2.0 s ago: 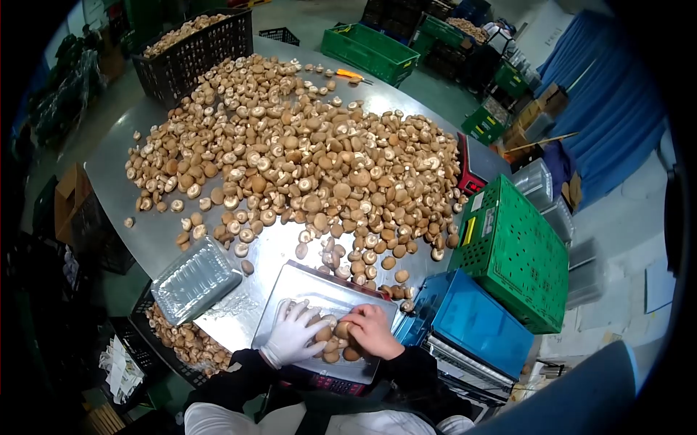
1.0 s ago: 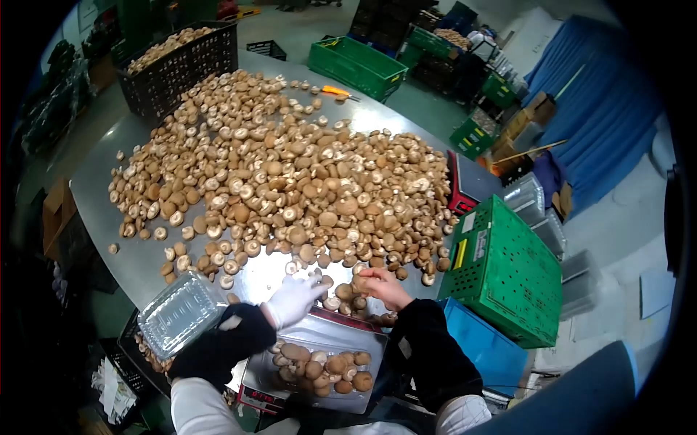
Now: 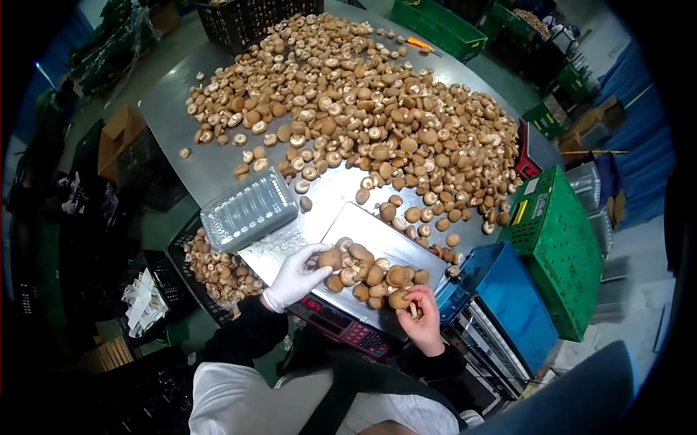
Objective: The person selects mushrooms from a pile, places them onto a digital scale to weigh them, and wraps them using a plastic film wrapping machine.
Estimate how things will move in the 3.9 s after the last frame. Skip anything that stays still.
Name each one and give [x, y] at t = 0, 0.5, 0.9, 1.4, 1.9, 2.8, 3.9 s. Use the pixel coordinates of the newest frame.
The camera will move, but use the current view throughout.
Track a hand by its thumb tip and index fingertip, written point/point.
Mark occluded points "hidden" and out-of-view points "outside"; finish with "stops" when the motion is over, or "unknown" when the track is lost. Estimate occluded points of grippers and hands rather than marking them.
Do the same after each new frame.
brown shiitake mushroom: [400, 299] [416, 301] stops
brown shiitake mushroom: [330, 259] [359, 254] hidden hidden hidden hidden hidden
small shiitake mushroom: hidden hidden hidden hidden [343, 246] [251, 269] [379, 200]
left hand: [330, 270]/[330, 249] [362, 235]/[368, 213] [346, 261]/[364, 237] [345, 260]/[359, 246] [329, 254]/[338, 241] [262, 273]/[253, 242] [380, 209]/[383, 198]
right hand: [399, 312]/[406, 300] [440, 256]/[449, 240] [373, 286]/[375, 266] [358, 279]/[364, 262] [424, 296]/[431, 285] [428, 308]/[433, 300] [423, 314]/[428, 305]

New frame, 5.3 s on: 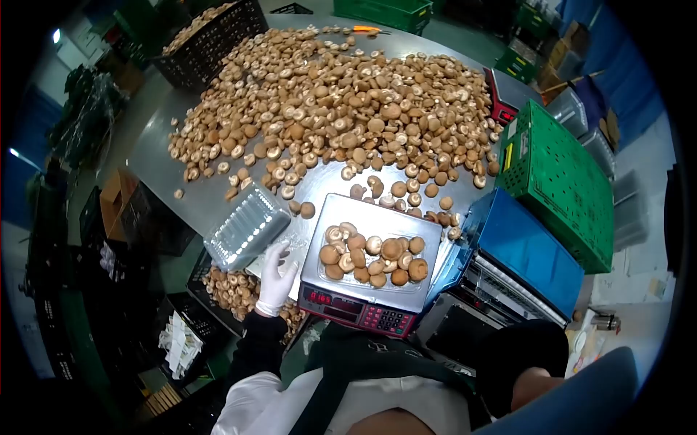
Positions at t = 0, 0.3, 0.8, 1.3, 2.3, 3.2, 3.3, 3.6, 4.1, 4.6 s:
small shiitake mushroom: hidden hidden hidden hidden hidden [326, 257] [324, 257] [277, 270] [254, 266] hidden
left hand: [295, 265]/[288, 243] [313, 254]/[307, 232] [358, 262]/[353, 244] [372, 187]/[377, 178] [342, 252]/[351, 239] [331, 268]/[329, 246] [329, 266]/[325, 245] [283, 278]/[275, 263] [261, 262]/[254, 248] [311, 213]/[314, 206]
right hand: [407, 422]/[409, 422] [410, 434]/outside [510, 362]/[516, 369] [422, 288]/[422, 281] [415, 307]/[415, 300] [380, 276]/[377, 258] [359, 269]/[359, 251] [340, 268]/[340, 249] [361, 271]/[358, 259] [430, 295]/[430, 286]

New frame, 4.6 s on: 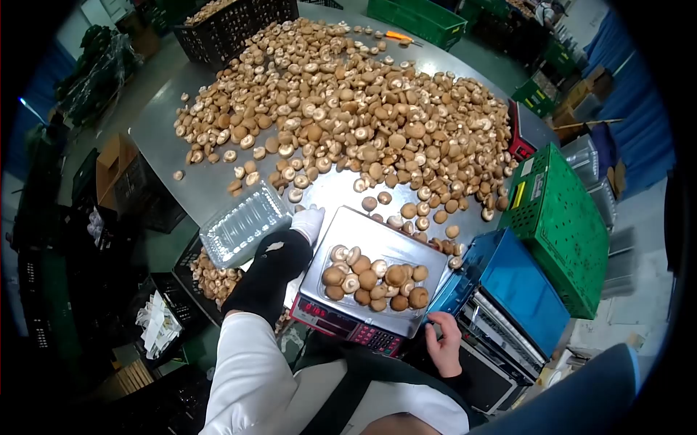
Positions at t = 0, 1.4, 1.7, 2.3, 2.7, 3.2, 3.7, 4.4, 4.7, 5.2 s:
clear plastic tray of mushrooms: [375, 281] [375, 281] [375, 281] [378, 282] [380, 286] [381, 286] [378, 286] [376, 284] [372, 288] [500, 313]
round brown mushroom: hidden [359, 268] [352, 254] [356, 258] hidden hidden hidden hidden hidden hidden
left hand: [316, 220]/[319, 213] [347, 264]/[355, 252] [348, 259]/[356, 243] [345, 262]/[344, 252] [369, 284]/[379, 264] [360, 293]/[368, 267] [360, 296]/[371, 271] [315, 282]/[314, 264] [316, 272]/[316, 260] [462, 297]/[462, 287]
right hand: [429, 326]/[430, 318] [415, 308]/[426, 288] [414, 311]/[425, 292] [409, 316]/[423, 301] [395, 292]/[403, 270] [405, 300]/[420, 274] [411, 301]/[421, 281] [423, 303]/[428, 288] [418, 310]/[418, 304] [519, 341]/[522, 328]

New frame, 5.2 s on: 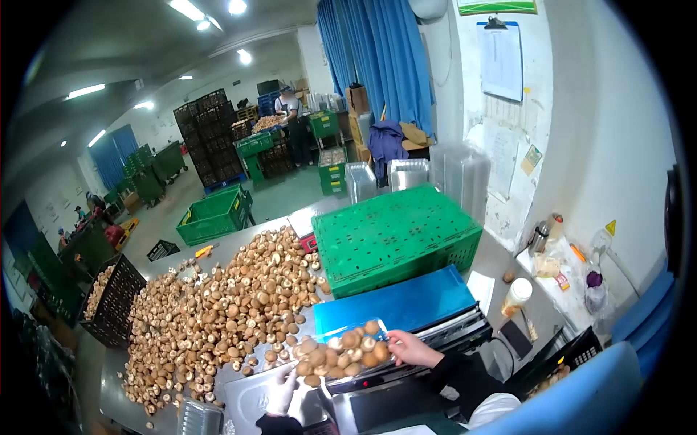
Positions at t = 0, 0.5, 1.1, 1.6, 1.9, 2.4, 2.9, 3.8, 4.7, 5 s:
clear plastic tray of mushrooms: [341, 353] [402, 313] [402, 312] [402, 312] [402, 312] [402, 312] [402, 312] [403, 315] [418, 403] [420, 409]
sheet of plastic wrap film: hidden hidden hidden [407, 342] [412, 341] [412, 343] [394, 296] [403, 318] [413, 402] [417, 407]
left hand: [295, 373]/[296, 367] [360, 327]/[357, 323] [354, 356]/[346, 342] [349, 373]/[350, 355] [352, 363]/[366, 357] [356, 376]/[358, 376] [363, 290]/[361, 280] [356, 309]/[366, 311] [371, 419]/[374, 426] [349, 417]/[355, 423]
right hand: [388, 347]/[384, 338] [441, 305]/[437, 300] [455, 317]/[454, 305] [470, 330]/[469, 329] [469, 319]/[454, 319] [468, 334]/[466, 335] [423, 275]/[418, 268] [437, 285]/[422, 295] [470, 384]/[466, 397] [481, 375]/[482, 385]

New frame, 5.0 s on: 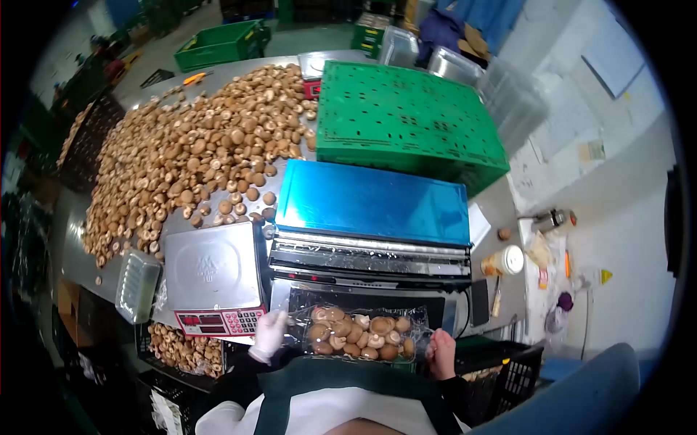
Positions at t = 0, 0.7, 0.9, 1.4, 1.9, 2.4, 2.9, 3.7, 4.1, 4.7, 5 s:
clear plastic tray of mushrooms: [360, 335] [331, 352] [324, 357] [343, 391] [467, 405] [464, 393] hidden hidden hidden hidden hidden
sheet of plastic wrap film: [358, 333] [331, 351] [324, 356] [342, 389] [469, 407] [466, 393] hidden hidden hidden hidden hidden
left hand: [284, 312]/[289, 321] [326, 344]/[331, 347] [328, 347]/[333, 350] [366, 361]/[365, 360] [386, 353]/[384, 354] [384, 345]/[383, 345] [362, 321]/[370, 314] [288, 330]/[301, 319] [140, 293]/[136, 290] [139, 295]/[139, 295] [140, 294]/[142, 294]
right hand: [436, 330]/[431, 341] [347, 337]/[343, 340] [355, 350]/[348, 351] [364, 397]/[362, 376] [479, 418]/[480, 415] [480, 395]/[479, 395] [365, 358]/[359, 345] [241, 335]/[240, 323] [242, 327]/[245, 314] [223, 337]/[230, 324] [225, 339]/[233, 327]

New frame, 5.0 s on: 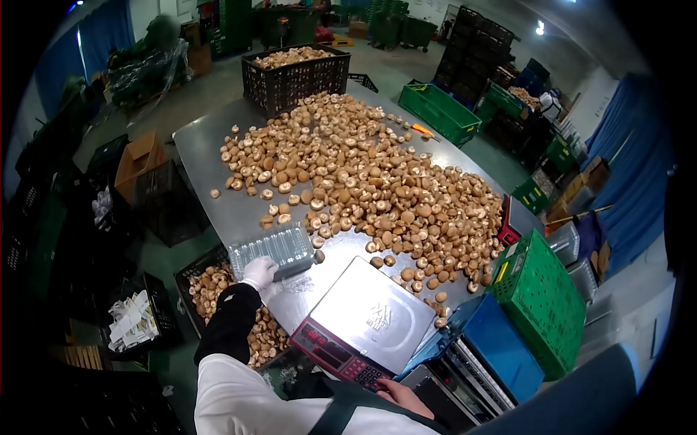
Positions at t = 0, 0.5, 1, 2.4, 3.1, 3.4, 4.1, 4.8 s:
clear plastic tray: [272, 251] [285, 253] [388, 318] [370, 326] stops
handful of mushrooms: hidden hidden hidden [420, 270] [380, 319] [371, 326] [372, 320] [371, 318]
left hand: [276, 268]/[274, 268] [320, 264]/[322, 261] [384, 307]/[381, 296] [400, 275]/[419, 263] [362, 325]/[384, 310] [350, 324]/[366, 303] [313, 343]/[319, 336] [359, 333]/[365, 326]
right hand: [379, 391]/[381, 382] [382, 393]/[384, 381] [434, 295]/[438, 289] [416, 271]/[428, 259] [370, 329]/[381, 307] [378, 340]/[390, 319] [385, 340]/[389, 322] [376, 337]/[373, 325]

